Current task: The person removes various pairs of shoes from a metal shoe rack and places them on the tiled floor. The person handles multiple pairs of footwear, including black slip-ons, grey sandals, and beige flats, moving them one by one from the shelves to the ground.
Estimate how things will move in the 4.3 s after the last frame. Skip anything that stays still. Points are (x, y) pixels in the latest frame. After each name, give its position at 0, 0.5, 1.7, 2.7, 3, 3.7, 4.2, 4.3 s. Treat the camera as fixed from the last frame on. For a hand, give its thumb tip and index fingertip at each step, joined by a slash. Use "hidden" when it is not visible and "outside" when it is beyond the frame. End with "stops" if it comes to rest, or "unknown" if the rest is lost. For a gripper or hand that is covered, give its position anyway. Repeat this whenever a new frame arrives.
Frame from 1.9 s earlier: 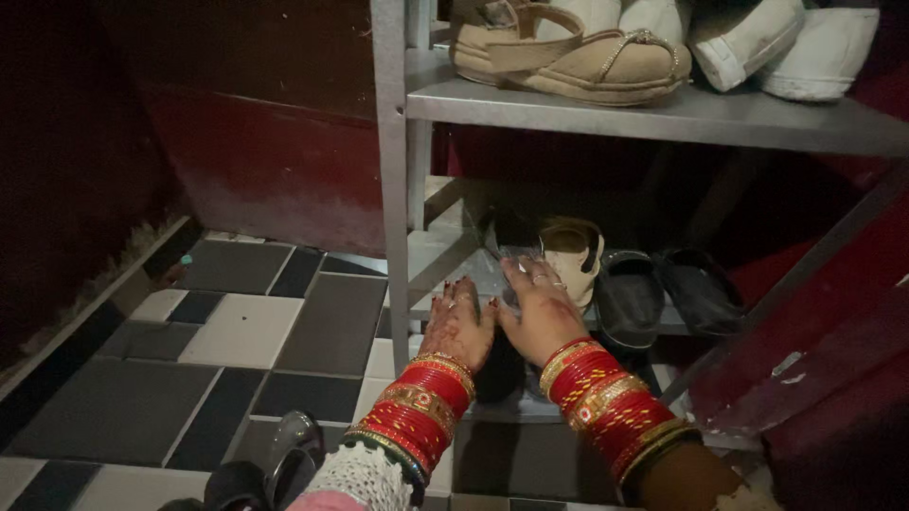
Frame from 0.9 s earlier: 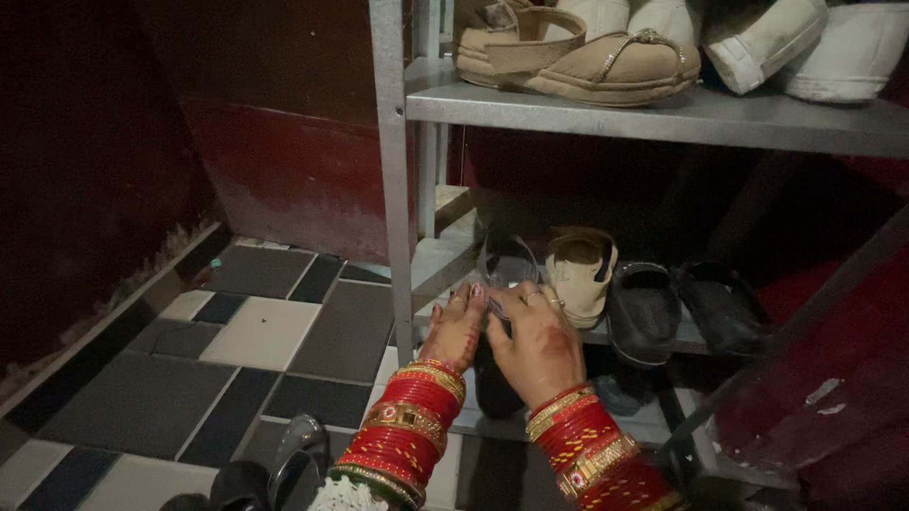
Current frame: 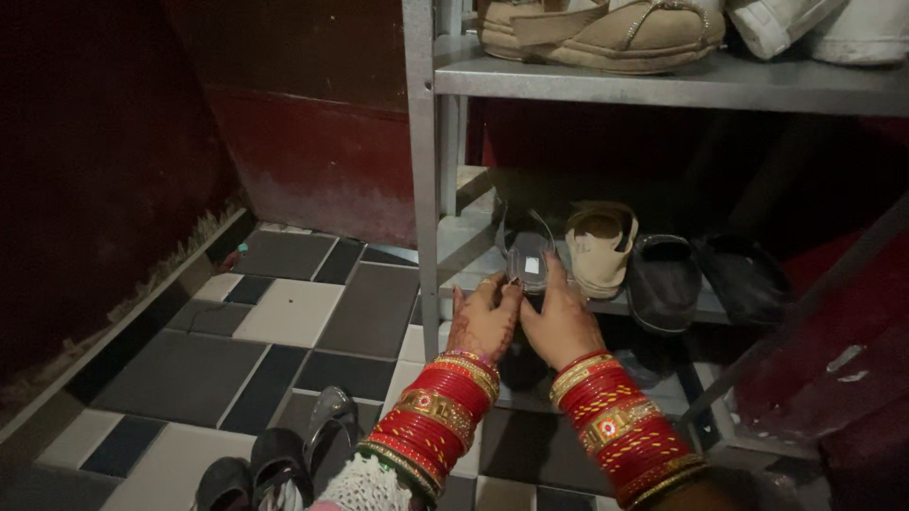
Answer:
grey toe-loop sandal: (528, 248) (526, 248) (530, 252) (477, 232) (429, 250) (328, 332) (275, 409) (267, 419)
left hand: (517, 281)/(511, 273) (534, 279)/(513, 265) (529, 281)/(514, 266) (485, 308)/(445, 249) (446, 304)/(431, 263) (342, 345)/(331, 347) (261, 457)/(266, 444) (249, 468)/(248, 457)
right hand: (517, 294)/(553, 252) (555, 287)/(560, 270) (571, 283)/(561, 272) (509, 325)/(511, 261) (470, 328)/(472, 269) (360, 345)/(361, 346) (304, 416)/(322, 407) (299, 427)/(314, 424)

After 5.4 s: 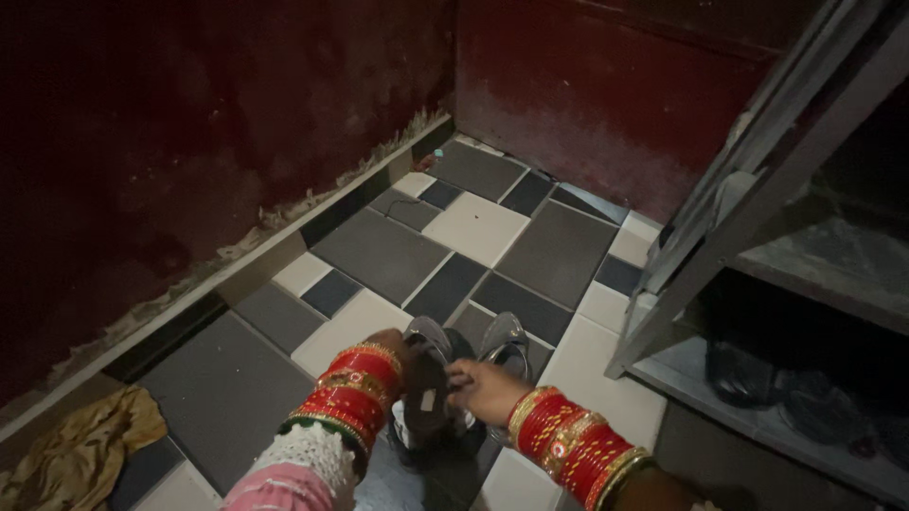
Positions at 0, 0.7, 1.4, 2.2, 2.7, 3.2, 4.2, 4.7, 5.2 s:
grey toe-loop sandal: (425, 376) (438, 382) (453, 387) stops
left hand: (401, 382)/(393, 372) (516, 305)/(504, 266) (620, 296)/(619, 288) (818, 307)/(816, 301) outside outside outside outside outside
right hand: (450, 399)/(447, 373) (571, 329)/(562, 309) (655, 333)/(639, 321) (832, 324)/(826, 294) outside outside outside outside outside

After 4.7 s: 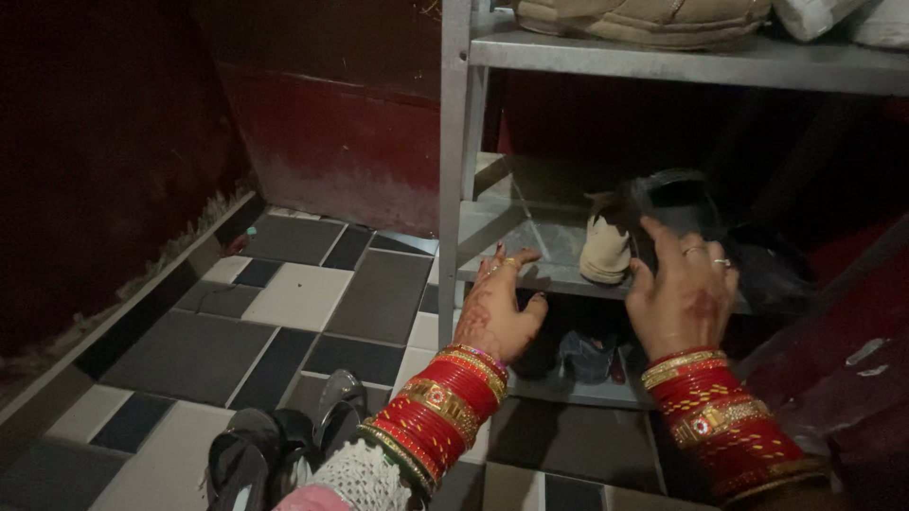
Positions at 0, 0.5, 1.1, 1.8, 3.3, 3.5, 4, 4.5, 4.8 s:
black slip-on loafer: (673, 216) (615, 203) (563, 195) (562, 194) (283, 246) (246, 263) (180, 326) (187, 387) (169, 411)
left hand: (542, 302)/(533, 254) (554, 259)/(532, 240) (559, 228)/(522, 216) (552, 255)/(516, 207) (300, 281)/(279, 250) (275, 291)/(256, 262) (241, 333)/(230, 320) (249, 375)/(230, 383) (250, 393)/(230, 392)
right hand: (635, 267)/(649, 222) (600, 269)/(603, 231) (567, 290)/(573, 258) (567, 292)/(578, 253) (363, 289)/(367, 224) (338, 299)/(345, 251) (294, 328)/(296, 309) (295, 368)/(306, 349) (298, 383)/(309, 365)

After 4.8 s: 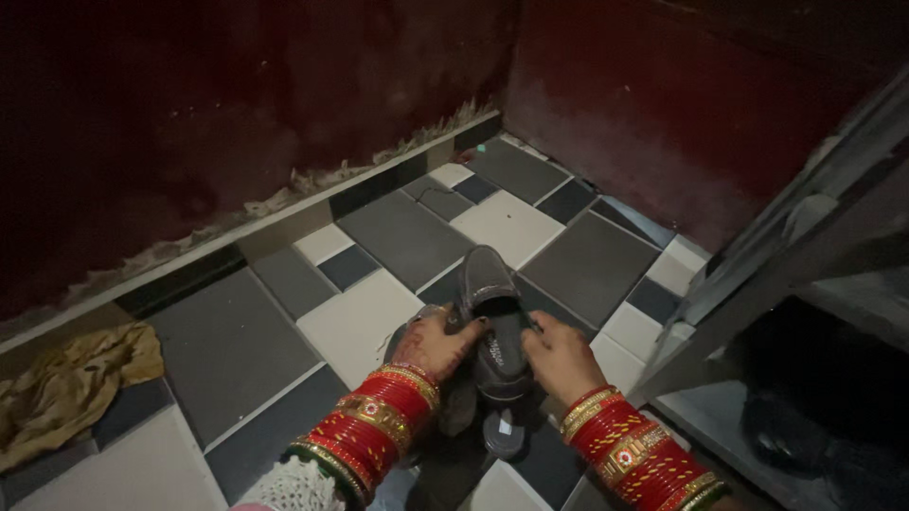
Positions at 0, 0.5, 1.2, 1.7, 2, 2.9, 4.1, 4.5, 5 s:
black slip-on loafer: (494, 321) (482, 347) (488, 371) (512, 402) stops
left hand: (487, 320)/(456, 305) (477, 361)/(445, 324) (473, 407)/(452, 359) (495, 395)/(488, 345) (534, 375)/(519, 327) (704, 359)/(687, 289) outside outside outside
right hand: (526, 332)/(535, 316) (513, 358)/(519, 336) (510, 375)/(523, 355) (527, 357)/(537, 332) (562, 361)/(575, 326) (736, 337)/(730, 291) outside outside outside

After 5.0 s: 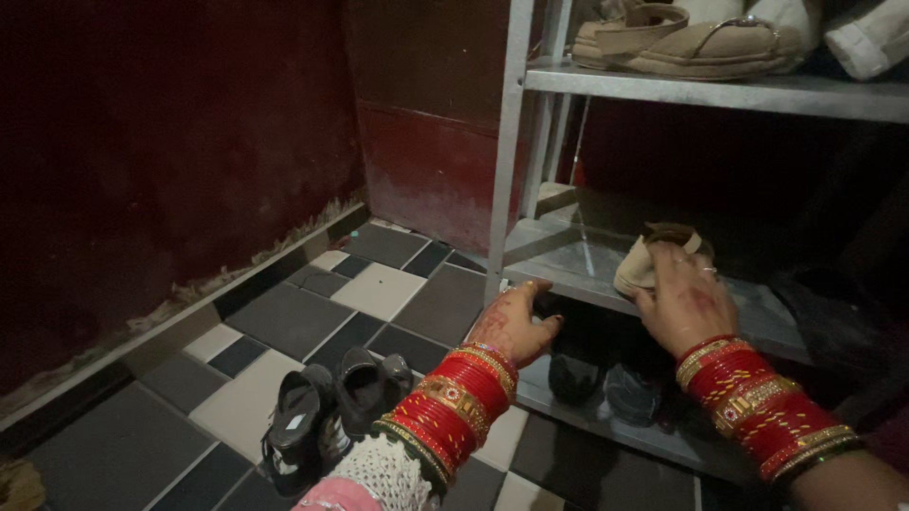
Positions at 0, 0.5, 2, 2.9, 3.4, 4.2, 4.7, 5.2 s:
beige strappy flat: (656, 260) (652, 254) (481, 270) (318, 288) (261, 312) (227, 390) (245, 413) (248, 431)
left hand: (559, 319)/(544, 282) (540, 316)/(528, 281) (410, 293)/(399, 271) (326, 296)/(321, 297) (280, 325)/(283, 324) (273, 398)/(285, 396) (295, 422)/(295, 419) (303, 444)/(301, 440)
right hand: (635, 293)/(653, 247) (625, 285)/(637, 253) (437, 299)/(446, 270) (334, 342)/(319, 303) (288, 362)/(267, 329) (257, 426)/(247, 385) (273, 448)/(264, 409) (281, 460)/(273, 424)

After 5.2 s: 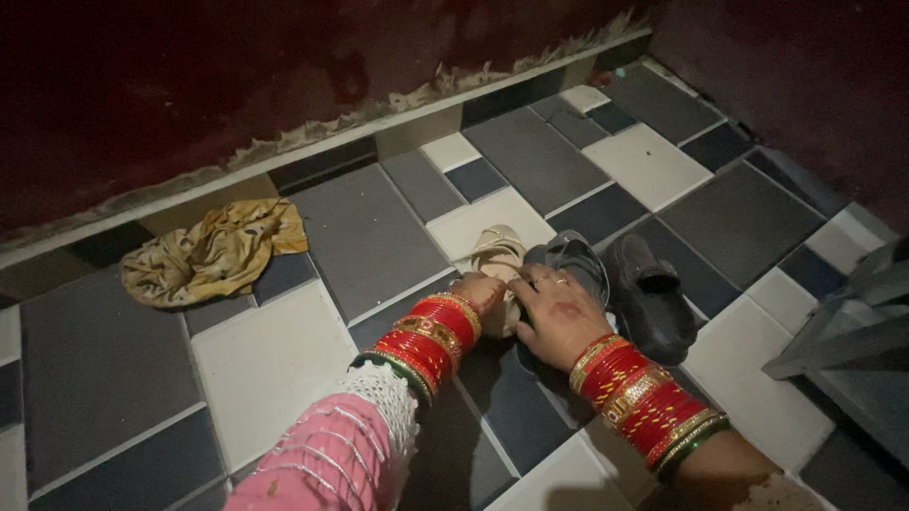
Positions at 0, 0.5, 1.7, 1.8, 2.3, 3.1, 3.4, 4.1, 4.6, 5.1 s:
beige strappy flat: (496, 277) (493, 288) (499, 297) stops
left hand: (500, 301)/(497, 295) (498, 314)/(495, 306) (512, 261)/(500, 236) (518, 260)/(506, 234) (565, 241)/(561, 223) (731, 242)/(716, 200) (837, 249)/(821, 195) outside outside outside
right hand: (516, 325)/(515, 278) (515, 334)/(508, 295) (544, 294)/(549, 250) (554, 291)/(556, 247) (609, 276)/(611, 225) (766, 295)/(767, 227) (875, 318)/(878, 245) outside outside outside

